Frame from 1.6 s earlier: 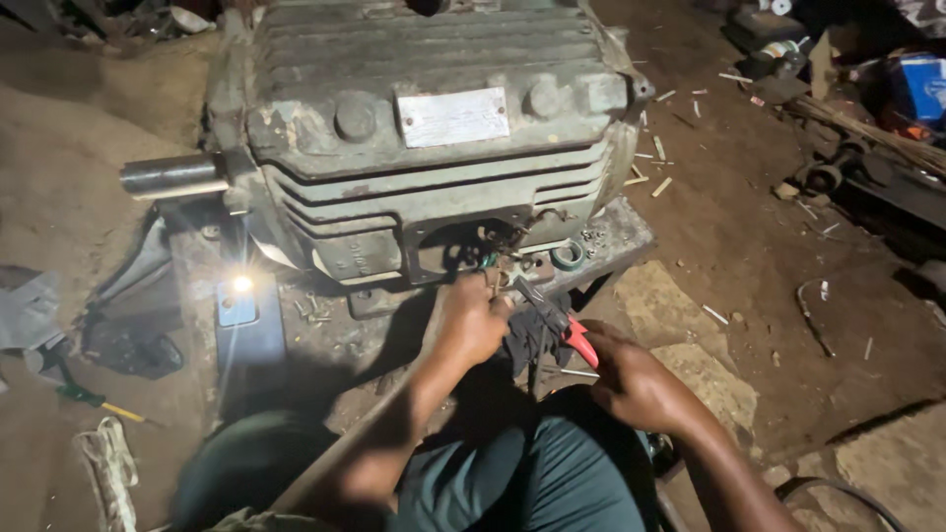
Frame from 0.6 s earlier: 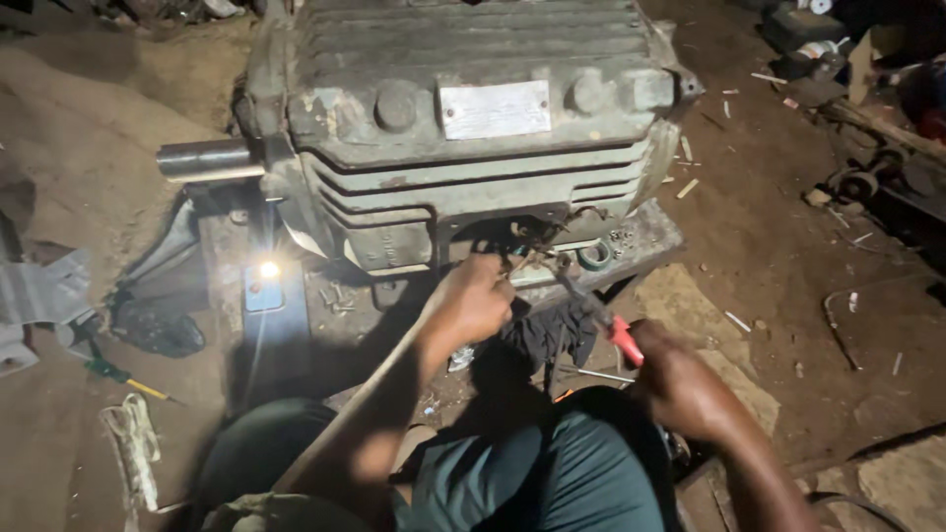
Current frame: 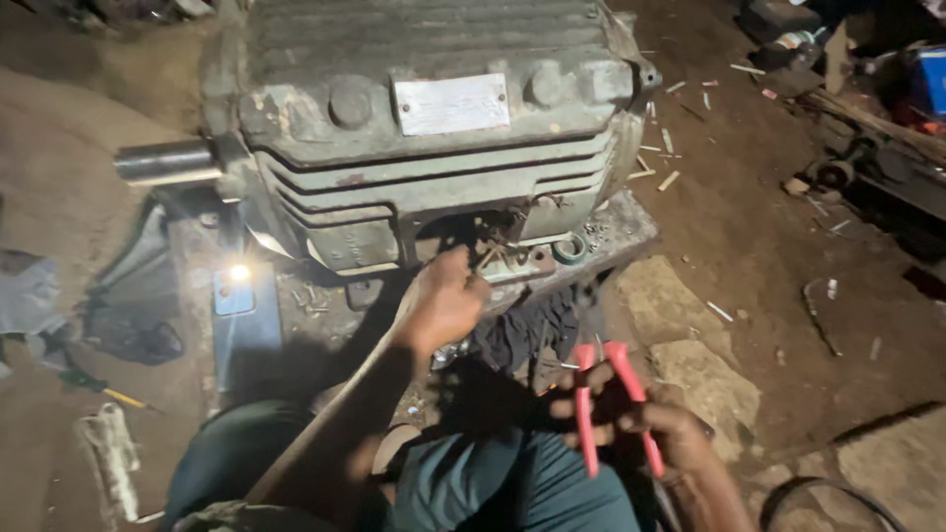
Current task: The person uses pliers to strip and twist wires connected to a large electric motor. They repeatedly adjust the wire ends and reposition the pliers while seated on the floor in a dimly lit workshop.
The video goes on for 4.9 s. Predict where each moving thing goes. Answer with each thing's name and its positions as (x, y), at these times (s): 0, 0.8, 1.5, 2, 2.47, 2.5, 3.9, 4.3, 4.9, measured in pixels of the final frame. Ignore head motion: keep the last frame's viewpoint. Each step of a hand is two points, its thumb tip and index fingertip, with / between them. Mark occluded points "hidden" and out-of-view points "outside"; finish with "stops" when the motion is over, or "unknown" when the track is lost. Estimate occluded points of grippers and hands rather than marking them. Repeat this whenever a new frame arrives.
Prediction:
red-handled pliers: (603, 366) (551, 340) (550, 333) (587, 377) (539, 331) (537, 331) (510, 304) (520, 299) (513, 319)
left hand: (477, 272)/(472, 266) (465, 297)/(463, 300) (473, 285)/(476, 284) (476, 286)/(499, 278) (471, 291)/(484, 284) (471, 291)/(482, 284) (480, 271)/(486, 263) (480, 267)/(489, 252) (477, 278)/(482, 277)
right hand: (634, 426)/(583, 375) (604, 391)/(545, 356) (562, 390)/(558, 340) (562, 382)/(568, 382) (515, 382)/(537, 330) (513, 379)/(539, 325) (490, 335)/(517, 306) (504, 336)/(527, 298) (486, 354)/(511, 309)

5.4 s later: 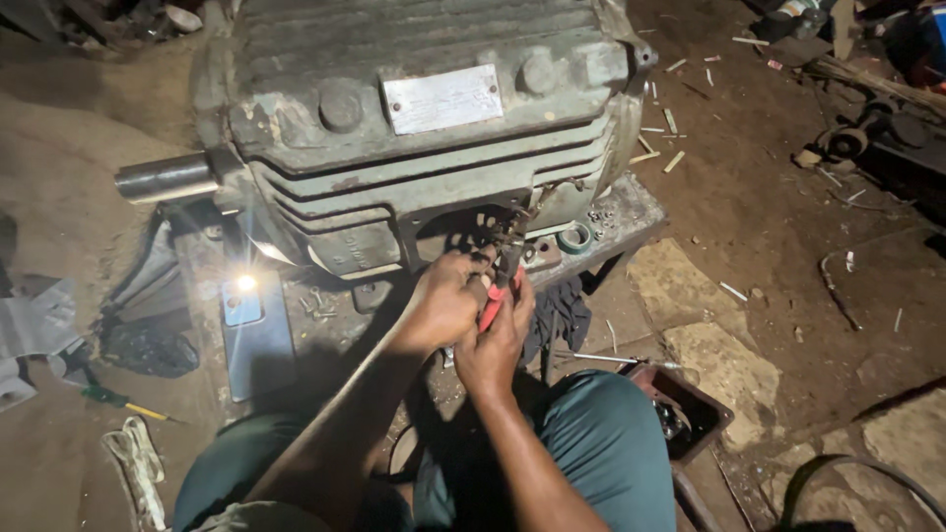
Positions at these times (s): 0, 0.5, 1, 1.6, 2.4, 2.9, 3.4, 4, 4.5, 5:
red-handled pliers: (498, 293) (520, 296) (516, 289) (512, 294) (563, 331) (532, 338) (533, 341) (528, 339) (656, 243) (638, 208)
bundle of green and brown motor wires: (492, 257) (496, 257) (493, 258) (495, 254) (488, 251) (486, 254) (479, 267) (495, 263) (497, 272) (509, 277)
left hand: (485, 279)/(490, 271) (481, 282)/(495, 272) (482, 282)/(492, 277) (482, 276)/(493, 269) (482, 277)/(496, 266) (476, 280)/(479, 287) (450, 297)/(448, 289) (523, 309)/(529, 331) (512, 330)/(503, 344) (552, 334)/(543, 344)
right hand: (474, 315)/(499, 275) (488, 330)/(523, 288) (494, 315)/(520, 284) (498, 320)/(532, 292) (540, 355)/(531, 333) (547, 388)/(512, 343) (541, 388)/(508, 335) (551, 389)/(514, 341) (645, 277)/(651, 273) (556, 268)/(567, 260)

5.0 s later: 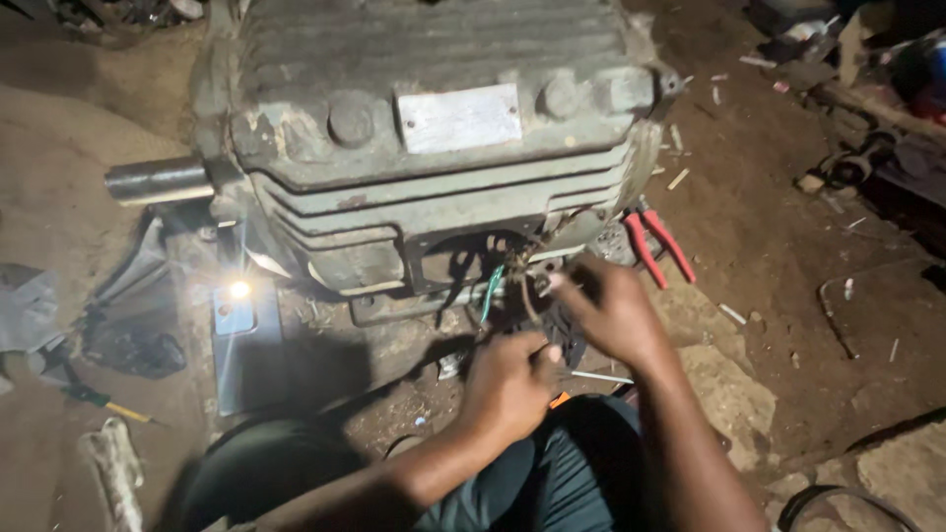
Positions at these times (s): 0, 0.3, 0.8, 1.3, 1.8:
left hand: (553, 352)/(543, 362) (551, 358)/(543, 365) (528, 340)/(516, 340) (517, 281)/(511, 292) (519, 273)/(514, 279)
right hand: (559, 284)/(571, 275) (518, 280)/(530, 256) (527, 298)/(529, 300) (535, 341)/(533, 357) (527, 340)/(535, 368)

